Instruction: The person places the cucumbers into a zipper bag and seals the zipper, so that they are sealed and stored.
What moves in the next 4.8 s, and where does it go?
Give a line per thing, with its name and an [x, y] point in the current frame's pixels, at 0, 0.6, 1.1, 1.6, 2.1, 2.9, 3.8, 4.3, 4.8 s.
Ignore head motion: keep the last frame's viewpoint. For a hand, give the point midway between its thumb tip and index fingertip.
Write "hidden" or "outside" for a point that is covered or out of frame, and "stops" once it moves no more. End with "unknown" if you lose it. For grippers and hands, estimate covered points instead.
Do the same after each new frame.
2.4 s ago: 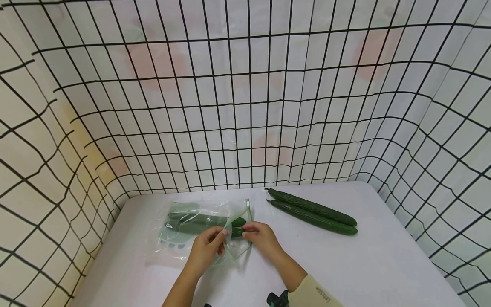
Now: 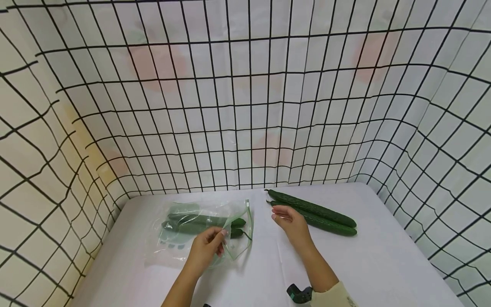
right hand: [275, 211] [300, 209] [319, 209] [334, 211] [340, 214] [344, 223] [339, 230] [337, 227] [337, 225]

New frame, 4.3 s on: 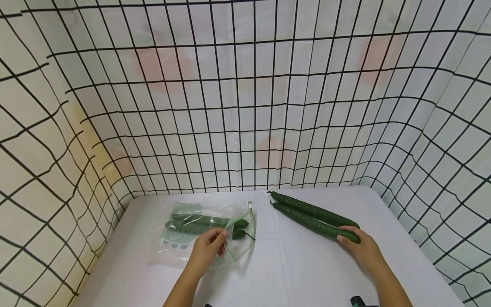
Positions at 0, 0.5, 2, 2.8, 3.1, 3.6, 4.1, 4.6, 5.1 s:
green cucumber: [315, 225] [315, 223] [311, 226] [304, 235] [298, 238] [287, 242] [278, 244] [270, 244] [261, 243]
right hand: [340, 230] [340, 227] [343, 232] [336, 237] [331, 240] [321, 242] [311, 242] [303, 241] [295, 241]

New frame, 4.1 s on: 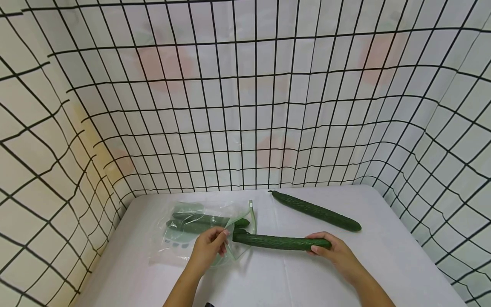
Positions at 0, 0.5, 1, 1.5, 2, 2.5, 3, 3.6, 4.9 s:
green cucumber: [279, 243] [271, 243] [262, 242] [256, 242] [250, 242] [249, 243] [246, 243] [235, 241] [229, 242]
right hand: [313, 242] [304, 241] [296, 240] [288, 240] [281, 241] [283, 241] [278, 241] [268, 239] [266, 239]

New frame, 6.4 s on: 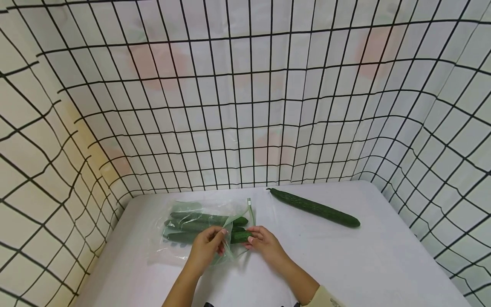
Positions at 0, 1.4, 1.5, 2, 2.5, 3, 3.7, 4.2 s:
green cucumber: [210, 238] [200, 237] stops
right hand: [251, 234] [249, 238] [250, 237] [254, 233] [265, 224] [277, 217] [302, 208] [322, 203]

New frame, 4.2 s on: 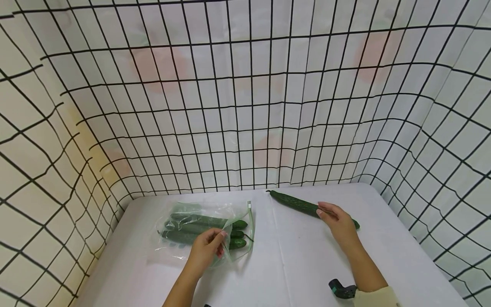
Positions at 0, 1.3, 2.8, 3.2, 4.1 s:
green cucumber: [314, 210] [313, 210] [312, 212] [314, 212] [312, 219]
right hand: [321, 206] [337, 213] [337, 218] [338, 218] [339, 225]

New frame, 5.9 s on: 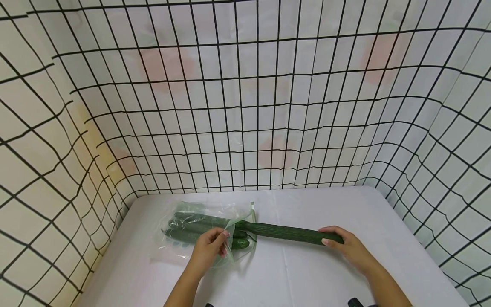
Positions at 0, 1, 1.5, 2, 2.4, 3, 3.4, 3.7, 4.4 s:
green cucumber: [292, 234] [276, 230] [270, 226] [264, 221] [258, 220] [250, 217] [246, 216] stops
right hand: [323, 234] [308, 230] [301, 227] [292, 223] [286, 221] [276, 218] [271, 217] [274, 218] [276, 217]

